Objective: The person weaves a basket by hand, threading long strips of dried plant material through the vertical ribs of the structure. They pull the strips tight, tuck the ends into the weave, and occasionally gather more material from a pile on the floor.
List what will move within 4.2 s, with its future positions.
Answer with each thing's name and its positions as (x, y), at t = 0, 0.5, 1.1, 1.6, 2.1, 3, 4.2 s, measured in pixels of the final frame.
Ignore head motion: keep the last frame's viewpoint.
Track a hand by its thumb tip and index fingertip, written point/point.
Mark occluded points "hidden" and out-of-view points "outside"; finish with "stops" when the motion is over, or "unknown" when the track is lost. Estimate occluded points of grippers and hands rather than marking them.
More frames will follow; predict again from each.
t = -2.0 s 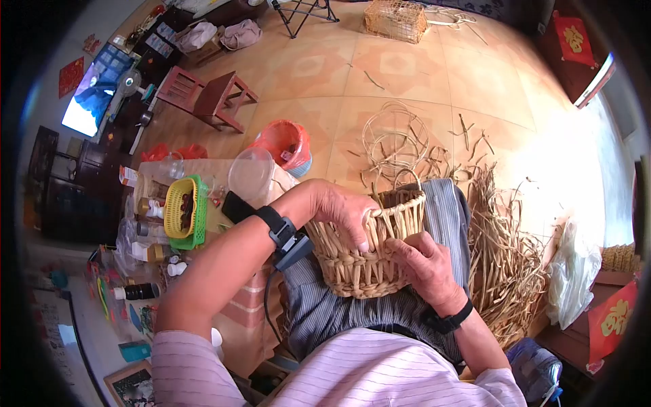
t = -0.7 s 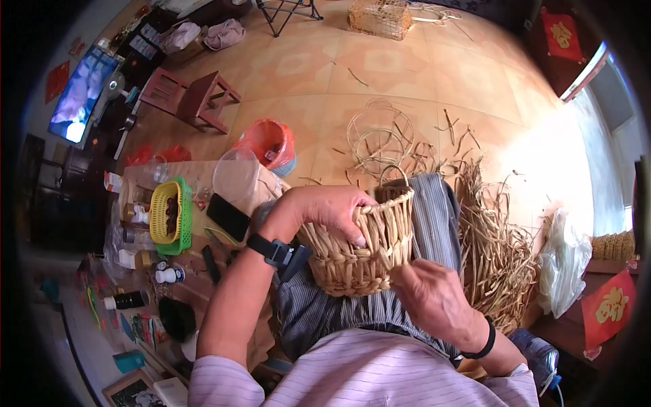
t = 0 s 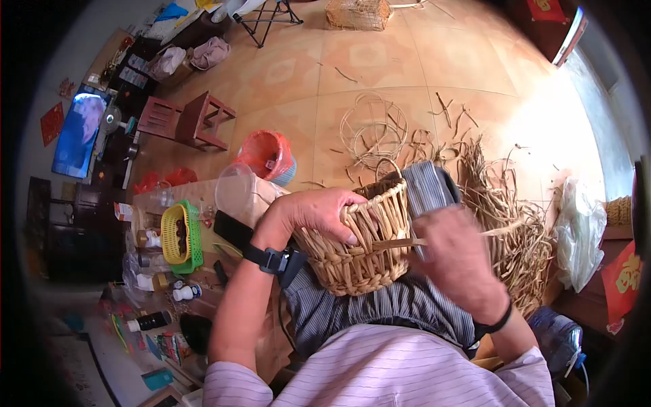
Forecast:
long dried straw strip: (476, 235) (450, 229) (444, 229) (433, 224) (422, 201) (415, 206) (407, 214)
short dried straw strip: hidden hidden (340, 212) (418, 239) (405, 234) (403, 239) (395, 248)
left hand: (355, 247)/(374, 225) (357, 237)/(372, 218) (366, 231)/(357, 226) (348, 245)/(351, 225) (348, 244)/(357, 226) (317, 267)/(305, 250) (365, 255)/(366, 232)
right hand: (414, 246)/(419, 228) (395, 249)/(390, 236) (373, 254)/(375, 231) (405, 259)/(405, 267) (405, 240)/(407, 239) (402, 235)/(407, 237) (404, 240)/(413, 245)

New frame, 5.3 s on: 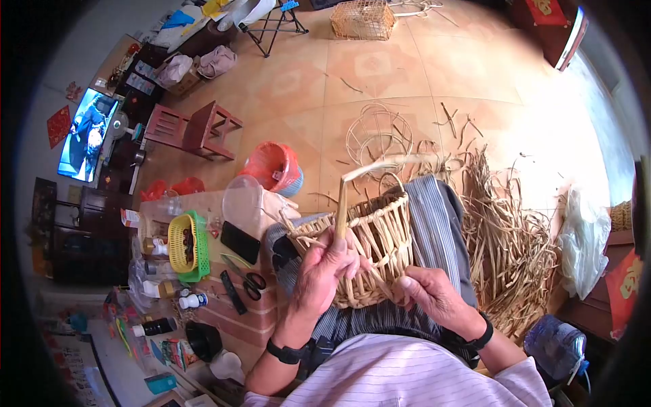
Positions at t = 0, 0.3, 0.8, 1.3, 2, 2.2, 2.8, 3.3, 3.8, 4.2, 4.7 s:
long dried straw strip: (346, 181) (304, 286) (344, 364) (383, 361) stops
short dried straw strip: (384, 286) (383, 284) (383, 264) (413, 278) stops
left hand: (340, 236)/(352, 247) (343, 259)/(354, 256) (367, 306)/(384, 297) (368, 235)/(369, 245) (364, 195)/(367, 200) (376, 222)/(380, 219) (371, 236)/(376, 245) (378, 240)/(377, 249) (379, 236)/(382, 244) (377, 241)/(383, 242) (380, 262)/(373, 236)
right hand: (402, 279)/(404, 297) (392, 285)/(404, 305) (381, 262)/(393, 276) (379, 269)/(395, 275) (393, 269)/(398, 265) (393, 256)/(403, 249) (391, 254)/(401, 245) (392, 258)/(401, 247) (394, 264)/(395, 253) (398, 259)/(400, 251) (463, 240)/(461, 231)

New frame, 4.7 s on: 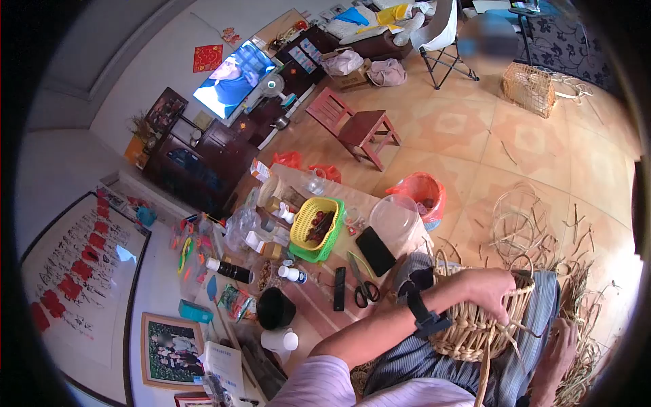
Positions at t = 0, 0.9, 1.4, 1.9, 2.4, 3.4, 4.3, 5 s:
long dried straw strip: (482, 385) (482, 385) (482, 385) (482, 385) (522, 376) (537, 363) (501, 355) (500, 371)
short dried straw strip: (513, 344) (513, 344) (492, 339) (506, 343) (511, 335) (526, 331) (476, 320) (480, 341)
left hand: (497, 326)/(500, 303) (472, 324)/(477, 317) (474, 324)/(482, 317) (475, 323)/(487, 314) (476, 322)/(488, 314) (501, 339)/(501, 330) (469, 311)/(464, 332) (474, 340)/(480, 332)
right hand: (555, 335)/(558, 327) (496, 349)/(501, 350) (510, 351)/(510, 344) (470, 369)/(497, 335) (484, 352)/(484, 338) (581, 362)/(574, 360) (496, 367)/(494, 383) (496, 358)/(487, 383)

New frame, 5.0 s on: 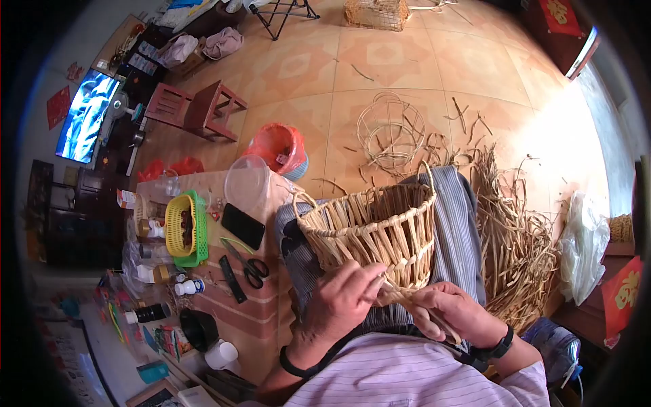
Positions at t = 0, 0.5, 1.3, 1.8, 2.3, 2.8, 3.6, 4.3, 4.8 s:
long dried straw strip: (425, 312) (408, 285) (388, 272) (394, 271) (385, 284) (338, 201) (388, 206) (392, 179) (410, 191)
short dried straw strip: (378, 285) (384, 282) (334, 287) (327, 291) stops
left hand: (378, 280)/(378, 270) (380, 275)/(380, 264) (328, 299)/(349, 279) (365, 232)/(372, 232) (367, 275)/(384, 273) (317, 160)/(318, 172) (402, 256)/(376, 219) (379, 271)/(379, 246) (387, 269)/(381, 251)
right hand: (417, 290)/(423, 321) (410, 297)/(422, 288) (389, 281)/(401, 276) (385, 285)/(390, 275) (393, 304)/(391, 289) (401, 302)/(394, 279) (395, 209)/(398, 206) (396, 162)/(402, 161) (408, 170)/(427, 163)

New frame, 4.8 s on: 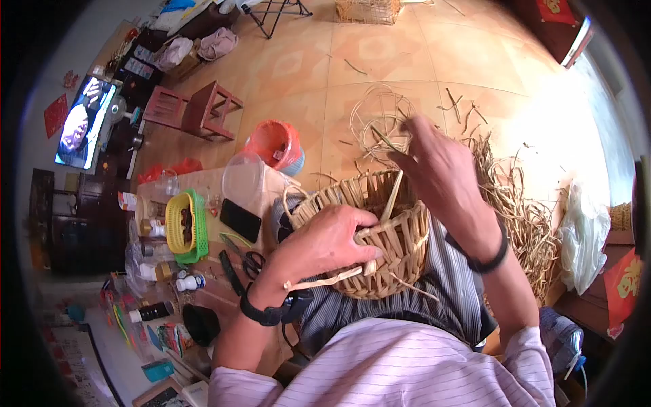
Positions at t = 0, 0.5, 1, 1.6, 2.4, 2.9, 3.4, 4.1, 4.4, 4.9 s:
long dried straw strip: (399, 178) (415, 203) (385, 249) (387, 256) (392, 253) (400, 256) (406, 263) (396, 272) (403, 265) (424, 272)
left hand: (375, 254)/(370, 237) (373, 249)/(369, 231) (360, 259)/(372, 251) (366, 253)/(362, 234) (366, 253)/(367, 238) (367, 253)/(366, 235) (367, 252)/(362, 233) (363, 251)/(359, 232) (371, 252)/(371, 236) (368, 249)/(364, 234)
right hand: (392, 156)/(410, 148) (389, 255)/(396, 246) (386, 266)/(378, 248) (387, 270)/(387, 263) (387, 263)/(389, 254) (402, 266)/(397, 257) (387, 269)/(388, 257) (400, 284)/(394, 270) (425, 276)/(411, 263) (441, 282)/(437, 274)

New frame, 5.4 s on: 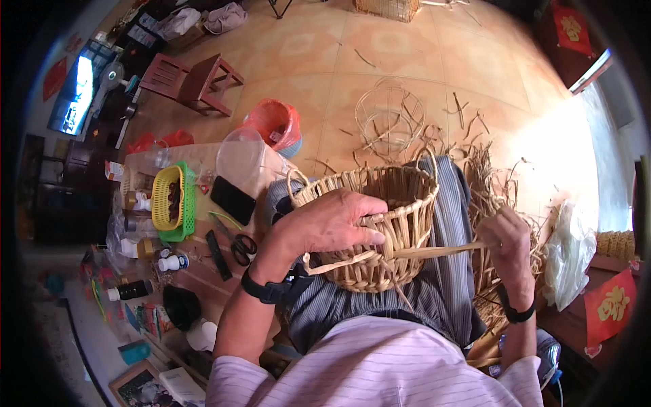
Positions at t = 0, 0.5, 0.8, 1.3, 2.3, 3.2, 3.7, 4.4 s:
long dried straw strip: (453, 249) (463, 243) (452, 226) (452, 226) (452, 226) (420, 247) (457, 235) (462, 232)
short dried straw strip: (336, 266) (336, 266) (327, 263) (405, 252) (429, 258) (424, 269) hidden hidden
left hand: (377, 242)/(378, 224) (377, 240)/(371, 224) (380, 241)/(371, 226) (375, 241)/(372, 222) (377, 265)/(365, 234) (369, 253)/(364, 235) (376, 252)/(364, 226) (377, 253)/(379, 234)
right hand: (479, 240)/(481, 239) (492, 227)/(498, 210) (357, 283)/(358, 255) (413, 269)/(424, 265) (408, 277)/(409, 269) (420, 247)/(430, 244) (409, 280)/(423, 259) (419, 260)/(417, 257)

